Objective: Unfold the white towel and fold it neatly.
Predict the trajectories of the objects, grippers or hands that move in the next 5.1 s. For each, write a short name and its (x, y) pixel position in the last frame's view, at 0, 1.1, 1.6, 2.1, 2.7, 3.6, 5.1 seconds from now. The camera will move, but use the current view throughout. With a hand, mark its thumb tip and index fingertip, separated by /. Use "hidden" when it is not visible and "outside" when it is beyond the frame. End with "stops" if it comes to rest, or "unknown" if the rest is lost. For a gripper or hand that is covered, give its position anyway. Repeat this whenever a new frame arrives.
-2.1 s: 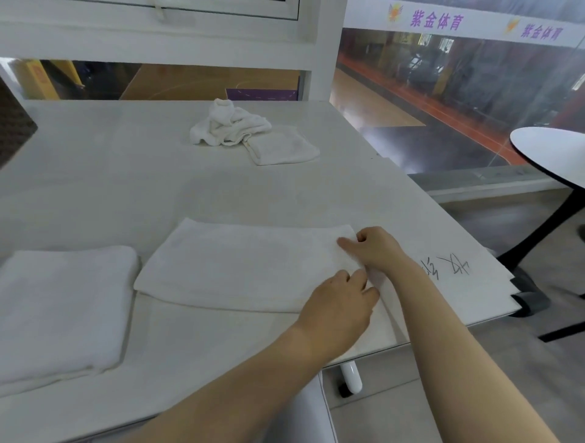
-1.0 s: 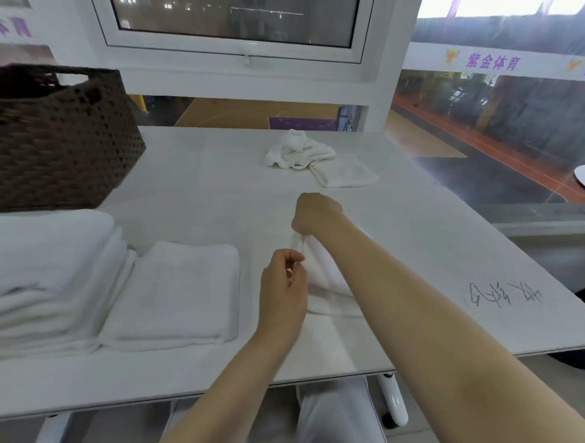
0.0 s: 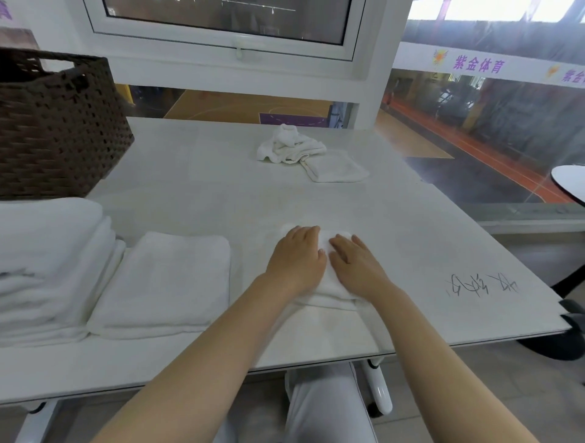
white towel: (326, 269) (314, 277) (315, 286) (288, 264) (167, 258) (180, 266) (165, 267)
left hand: (320, 245)/(315, 226) (320, 303)/(294, 260) (317, 313)/(303, 269) (286, 294)/(278, 251) (162, 288)/(155, 247) (172, 256)/(164, 231) (300, 263)/(295, 242)
right hand: (334, 250)/(332, 238) (337, 293)/(334, 269) (336, 301)/(330, 281) (314, 285)/(307, 265) (199, 271)/(195, 256) (177, 269)/(192, 230) (320, 231)/(319, 222)

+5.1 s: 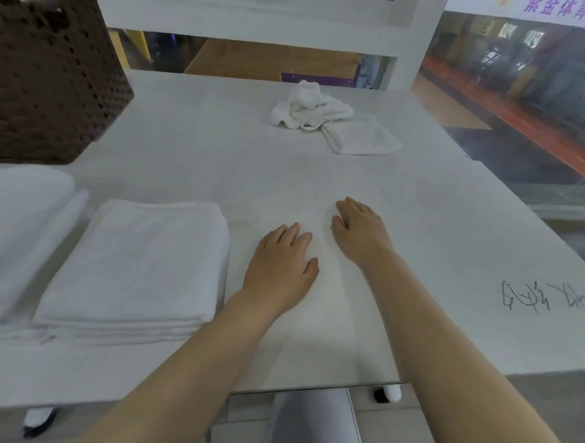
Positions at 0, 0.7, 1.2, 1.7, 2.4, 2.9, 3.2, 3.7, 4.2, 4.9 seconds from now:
white towel with small yellow mark: (361, 136) (361, 136) (360, 132) (361, 134) (345, 156) (334, 241) (341, 255) (343, 258) (344, 262) (346, 263)
left hand: (313, 257)/(308, 230) (311, 256)/(307, 242) (313, 259)/(307, 242) (311, 260)/(305, 244) (312, 254)/(306, 234) (305, 262)/(300, 223) (293, 284)/(308, 245) (311, 289)/(325, 268) (309, 300)/(317, 282) (308, 284)/(301, 287)
right hand: (339, 217)/(339, 205) (342, 158)/(347, 142) (352, 150)/(350, 146) (344, 144)/(350, 148) (351, 179)/(354, 173) (370, 289)/(355, 269) (350, 298)/(359, 284) (389, 298)/(369, 260) (374, 301)/(370, 288) (376, 254)/(384, 234)

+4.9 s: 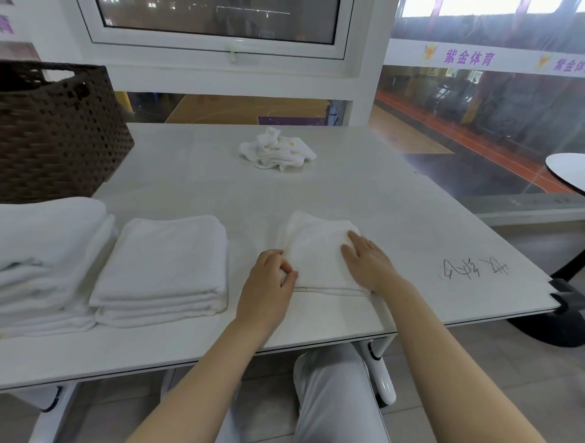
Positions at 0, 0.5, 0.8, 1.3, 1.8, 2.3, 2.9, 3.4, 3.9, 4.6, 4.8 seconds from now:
white towel with small yellow mark: (322, 254) (325, 260) (330, 268) (310, 246) (166, 223) (161, 242) (174, 250) (161, 241) stops
left hand: (294, 270)/(289, 273) (311, 276)/(289, 251) (316, 285)/(296, 249) (285, 260)/(285, 228) (136, 240)/(129, 205) (129, 262)/(116, 226) (169, 232)/(157, 211) (213, 235)/(203, 211) (236, 221)/(227, 213) (233, 214)/(235, 207) (232, 217)/(234, 215)
right hand: (345, 245)/(350, 232) (358, 277)/(356, 253) (362, 290)/(356, 261) (336, 263)/(335, 230) (204, 233)/(203, 196) (196, 254)/(202, 225) (180, 238)/(196, 215) (253, 252)/(259, 235) (284, 241)/(287, 224) (277, 182)/(280, 167) (283, 177)/(282, 152)

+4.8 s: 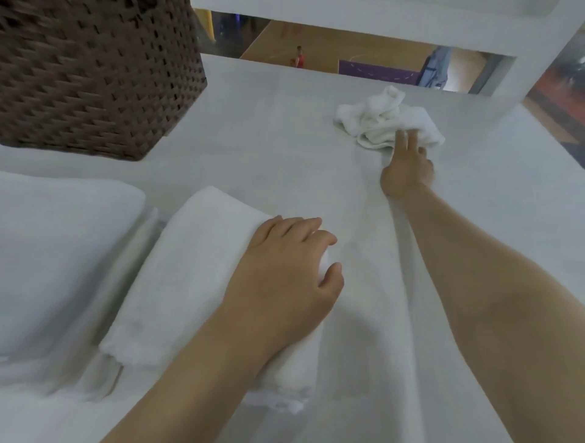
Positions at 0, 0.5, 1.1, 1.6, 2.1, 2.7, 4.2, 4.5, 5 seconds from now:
white towel with yellow lettering: (388, 121) (388, 127) (387, 178) (429, 304) (447, 357) (463, 368) (563, 352) (578, 370) (542, 401)
left hand: (333, 264)/(330, 247) (333, 262)/(330, 248) (325, 256)/(335, 244) (373, 342)/(374, 310) (391, 411)/(400, 406) (393, 371)/(417, 381) (410, 368)/(417, 377) (420, 333)/(437, 351) (469, 416)/(479, 424)
right hand: (394, 171)/(403, 133) (395, 159)/(400, 149) (409, 214)/(409, 208) (414, 361)/(418, 336) outside/(478, 418) (511, 411)/(532, 367) outside outside (519, 396)/(558, 351)

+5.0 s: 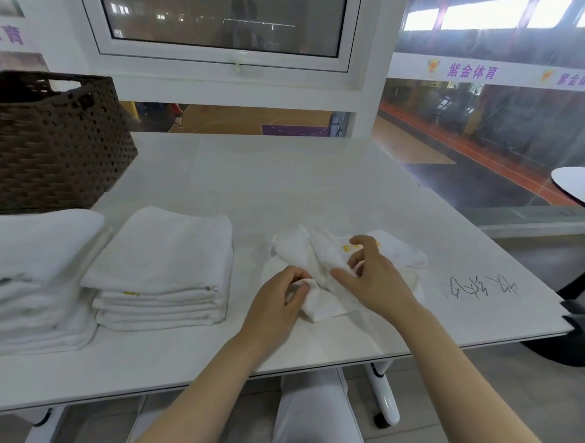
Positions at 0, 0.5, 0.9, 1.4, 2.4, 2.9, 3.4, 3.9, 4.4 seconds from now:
white towel with yellow lettering: (340, 265) (344, 264) (342, 266) (340, 268) (335, 272) (325, 240) (305, 197) (308, 201) (319, 184)
left hand: (309, 282)/(313, 283) (301, 285)/(307, 287) (300, 281)/(302, 284) (299, 280)/(297, 275) (296, 251)/(300, 247) (277, 141)/(283, 140) (206, 87)/(212, 93) (206, 57)/(211, 60) (200, 56)/(206, 65)
right hand: (332, 268)/(347, 243) (309, 259)/(318, 254) (323, 257)/(314, 251) (320, 284)/(306, 277) (361, 266)/(356, 259) (392, 199)/(396, 194) (433, 183)/(441, 168) (446, 158)/(466, 170) (482, 81)/(504, 104)

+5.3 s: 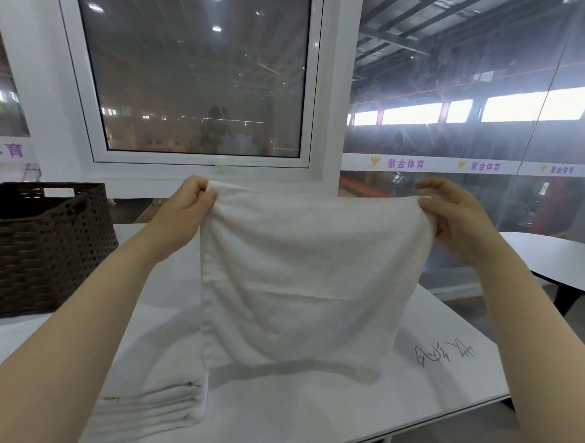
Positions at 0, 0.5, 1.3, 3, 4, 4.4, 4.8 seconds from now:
white towel with yellow lettering: (306, 279) (315, 291) (323, 358) (314, 355) (321, 359) (318, 358) (312, 358)
left hand: (213, 185)/(220, 193) (236, 202)/(239, 211) (238, 326)/(245, 332) (241, 320)/(235, 321) (275, 346)/(260, 322) (306, 354)/(286, 328) (390, 422)/(386, 391)
right hand: (417, 200)/(415, 187) (413, 222)/(405, 220) (428, 342)/(418, 344) (376, 318)/(381, 324) (373, 349)/(382, 330) (399, 345)/(397, 328) (389, 333)/(401, 347)

